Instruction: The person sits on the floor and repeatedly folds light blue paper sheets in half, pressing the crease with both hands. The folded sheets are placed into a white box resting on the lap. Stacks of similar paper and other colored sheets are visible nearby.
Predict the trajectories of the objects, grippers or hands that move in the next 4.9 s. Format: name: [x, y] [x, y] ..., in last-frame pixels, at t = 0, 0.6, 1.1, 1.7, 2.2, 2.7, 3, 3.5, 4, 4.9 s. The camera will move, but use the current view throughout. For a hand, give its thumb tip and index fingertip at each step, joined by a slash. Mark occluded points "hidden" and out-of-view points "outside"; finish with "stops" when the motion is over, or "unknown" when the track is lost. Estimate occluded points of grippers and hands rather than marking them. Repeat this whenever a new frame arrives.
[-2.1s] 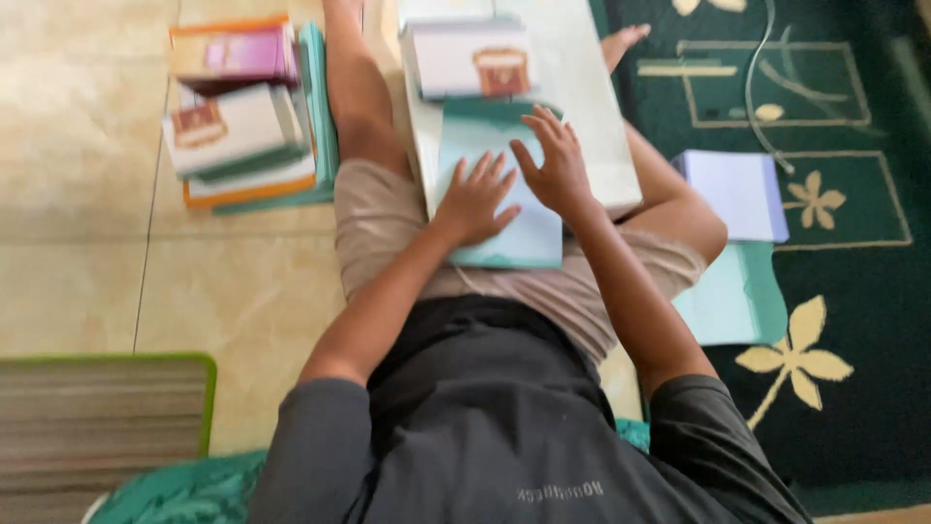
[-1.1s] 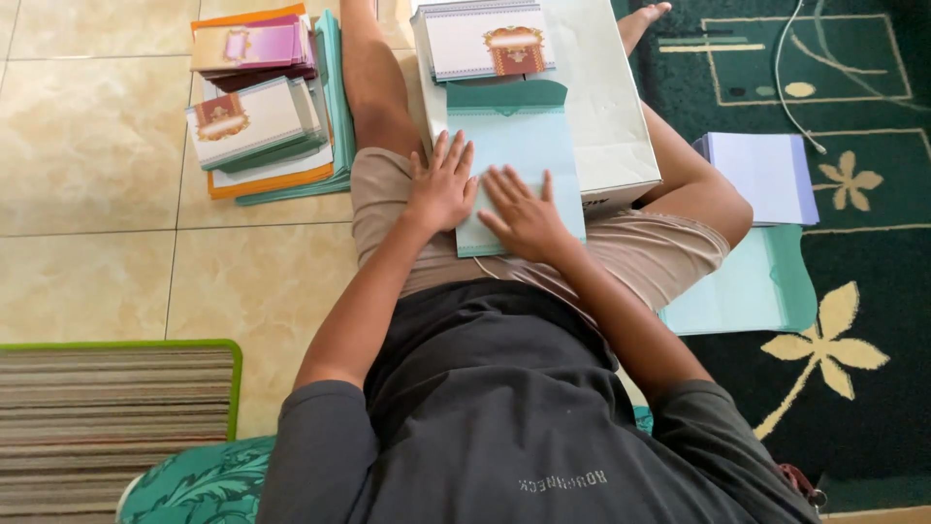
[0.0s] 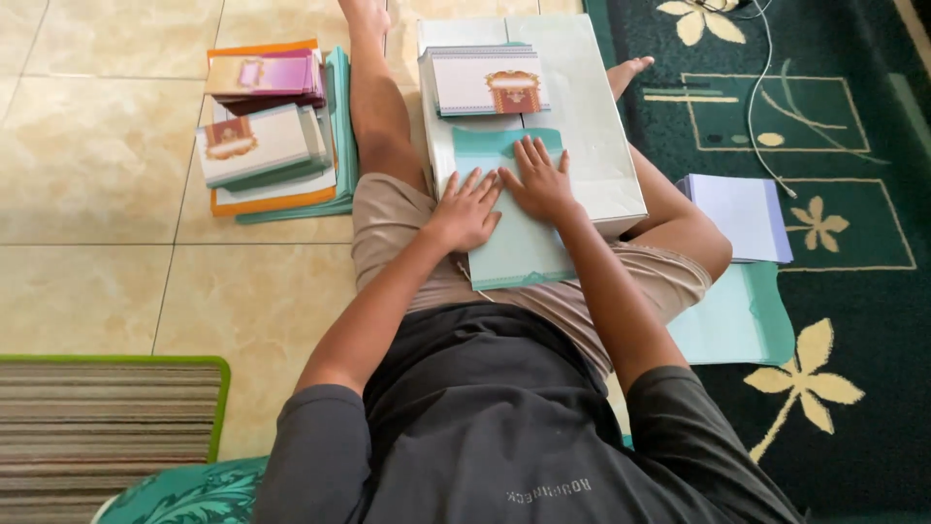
light blue folding card with teal flap: [515, 210] [518, 226] [524, 222] [521, 224] [522, 221] [520, 218] [519, 215] [519, 216] [643, 211] [744, 320]
left hand: [500, 212]/[500, 184] [492, 181]/[491, 153] [498, 181]/[493, 151] [482, 179]/[473, 146] [479, 176]/[466, 146] [480, 176]/[459, 143] [479, 174]/[458, 140] [479, 176]/[459, 141] [491, 178]/[474, 148] [492, 178]/[475, 147]
right hand: [501, 171]/[516, 144] [526, 166]/[554, 155] [523, 164]/[549, 146] [526, 161]/[550, 146] [512, 183]/[527, 154] [537, 191]/[557, 162] [551, 205]/[564, 181] [570, 247]/[581, 216] [683, 266]/[717, 222] [691, 362]/[732, 343]

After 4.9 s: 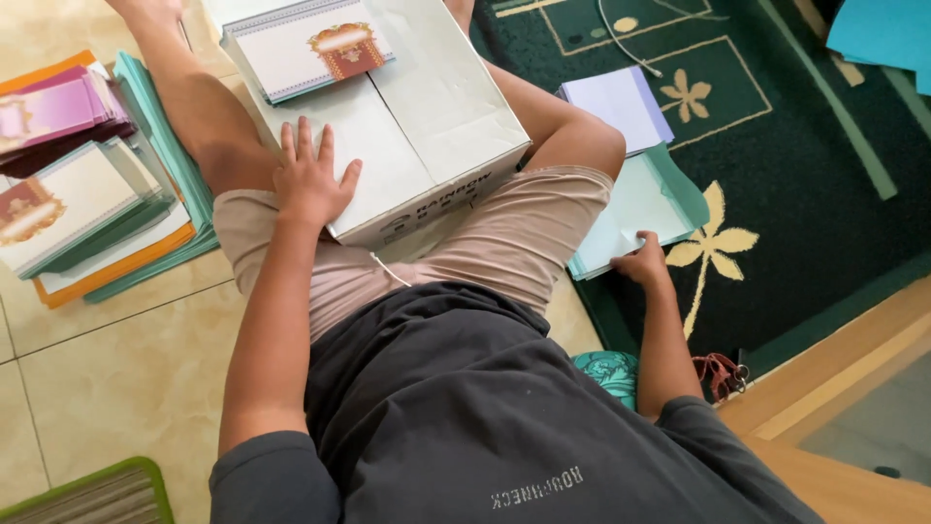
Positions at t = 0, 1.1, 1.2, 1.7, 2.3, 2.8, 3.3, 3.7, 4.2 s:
light blue folding card with teal flap: [640, 211] [613, 206] stops
light blue folding card with teal flap: [313, 47] [313, 47] [299, 48] [355, 118] [404, 162] [392, 156] [393, 164] stops
left hand: [357, 162]/[326, 133] [352, 166]/[322, 141] [353, 165]/[324, 140] [311, 150]/[297, 122] [360, 178]/[319, 116] [353, 181]/[344, 143] [324, 143]/[332, 144] [308, 109]/[310, 132] [292, 99]/[321, 140]
right hand: [609, 265]/[636, 234] [329, 90]/[319, 72] [319, 76]/[318, 78] [369, 109]/[372, 74] [392, 121]/[390, 98] [380, 162]/[383, 145] [394, 191]/[388, 134] [400, 198]/[390, 139] [403, 198]/[396, 144]

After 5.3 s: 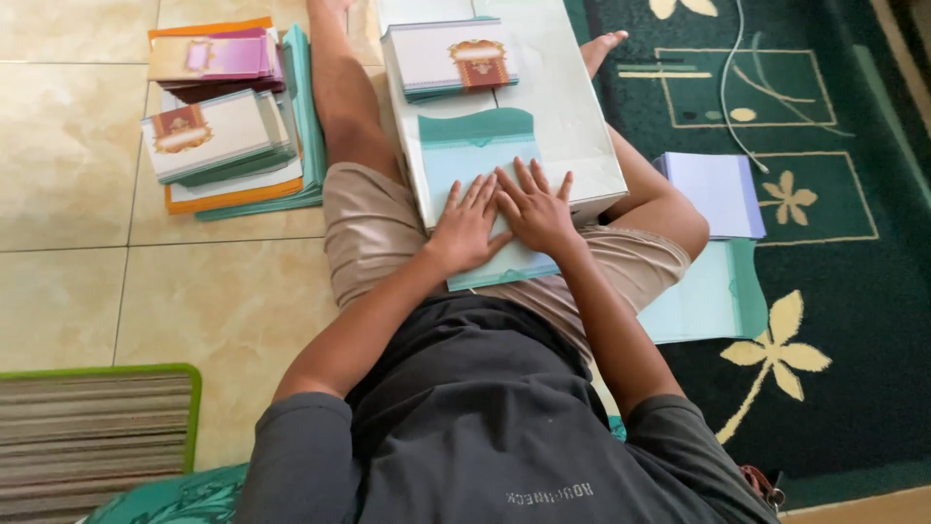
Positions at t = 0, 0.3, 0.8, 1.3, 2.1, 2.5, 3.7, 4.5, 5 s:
left hand: [513, 237]/[499, 190] [463, 198]/[446, 163] [464, 198]/[449, 162] [459, 199]/[448, 163] [458, 200]/[448, 164] [459, 204]/[451, 168] [473, 191]/[460, 156] [464, 168]/[441, 133] [487, 211]/[469, 173]
right hand: [498, 197]/[497, 171] [494, 192]/[501, 166] [523, 202]/[548, 176] [482, 225]/[502, 187] [508, 176]/[536, 150] [467, 194]/[476, 161] [481, 161]/[491, 131] [494, 143]/[515, 123] [494, 172]/[505, 143]

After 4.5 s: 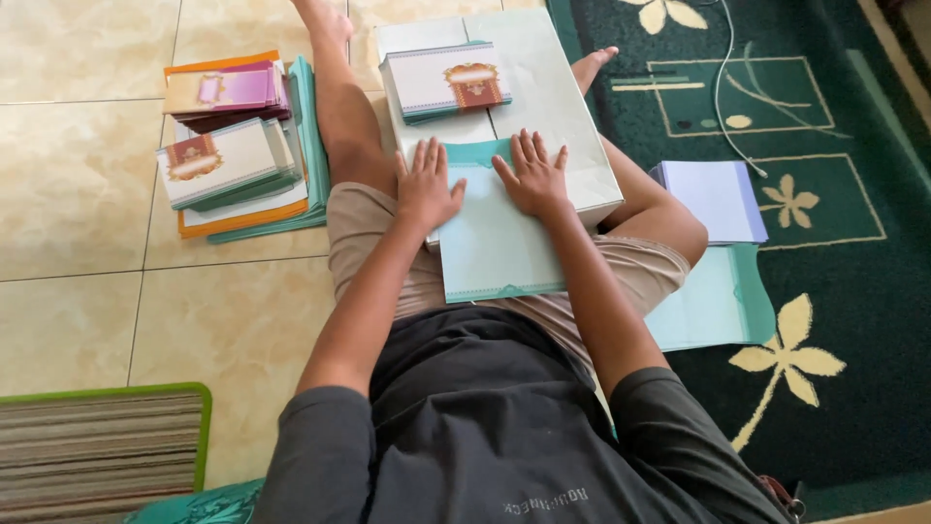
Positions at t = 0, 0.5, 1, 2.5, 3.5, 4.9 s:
light blue folding card with teal flap: [498, 221] [496, 218] [498, 219] [744, 321] [702, 285] [702, 285]
light blue folding card with teal flap: [448, 79] [448, 79] [448, 79] [448, 79] [448, 79] [493, 166]
left hand: [463, 181]/[441, 149] [486, 222]/[468, 186] [484, 223]/[471, 186] [506, 232]/[481, 188] [504, 230]/[479, 185] [440, 135]/[451, 131]
right hand: [491, 157]/[512, 138] [492, 185]/[503, 156] [542, 259]/[547, 227] [724, 363]/[774, 362] [704, 290]/[736, 287] [538, 186]/[551, 147]

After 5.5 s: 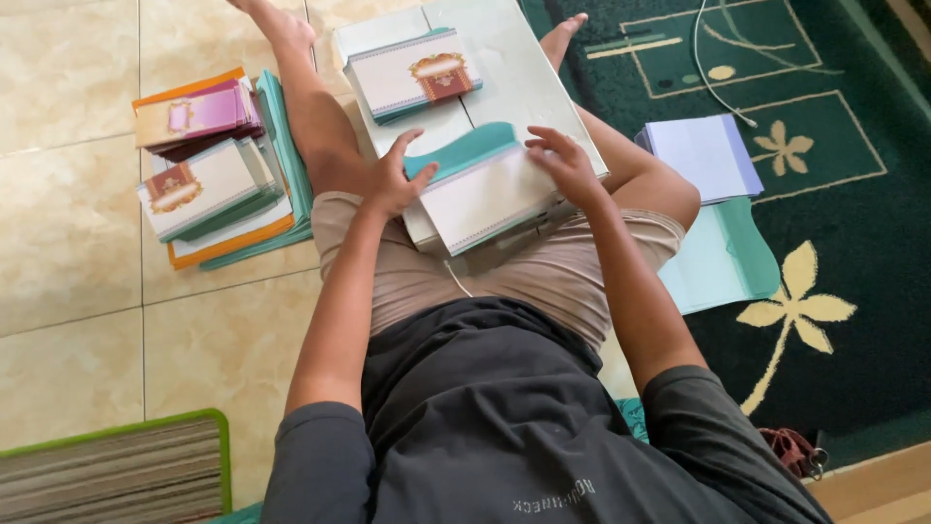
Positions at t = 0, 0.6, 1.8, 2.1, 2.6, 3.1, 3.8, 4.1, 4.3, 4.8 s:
light blue folding card with teal flap: [483, 186] [484, 200] [490, 215] [491, 229] [476, 210] [474, 211] [468, 210] [476, 219] stops
left hand: [436, 169]/[420, 132] [446, 183]/[448, 180] [462, 182]/[450, 161] [493, 233]/[475, 188] [481, 204]/[464, 167] [463, 200]/[444, 170] [458, 196]/[436, 168] [455, 198]/[441, 169] [456, 199]/[441, 169] [486, 200]/[481, 167]
right hand: [532, 156]/[528, 132] [512, 187]/[511, 166] [568, 256]/[555, 243] [577, 259]/[559, 234] [495, 244]/[496, 200] [493, 222]/[502, 192] [452, 168]/[470, 140] [462, 208]/[475, 172] [461, 192]/[475, 158] [454, 174]/[470, 145]

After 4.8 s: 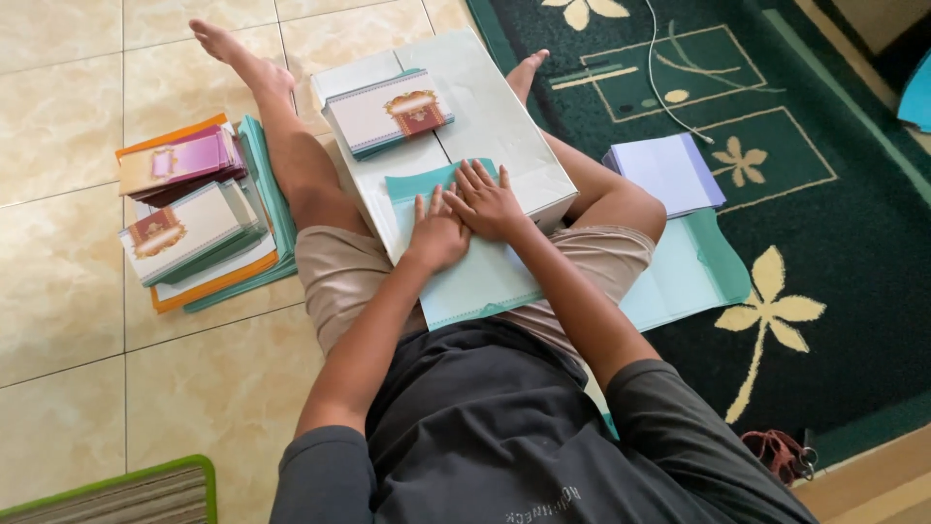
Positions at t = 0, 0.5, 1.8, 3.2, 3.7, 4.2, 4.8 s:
light blue folding card with teal flap: [465, 243] [462, 245] [470, 243] [464, 225] stops
left hand: [469, 225]/[463, 194] [417, 211]/[395, 184] [435, 223]/[415, 196] [443, 230]/[421, 201] [441, 230]/[419, 203] [490, 221]/[467, 192] [469, 239]/[435, 206]
right hand: [436, 202]/[451, 173] [421, 201]/[439, 175] [469, 183]/[493, 154] [476, 205]/[486, 174] [426, 183]/[440, 153] [469, 187]/[489, 160] [472, 182]/[492, 154]

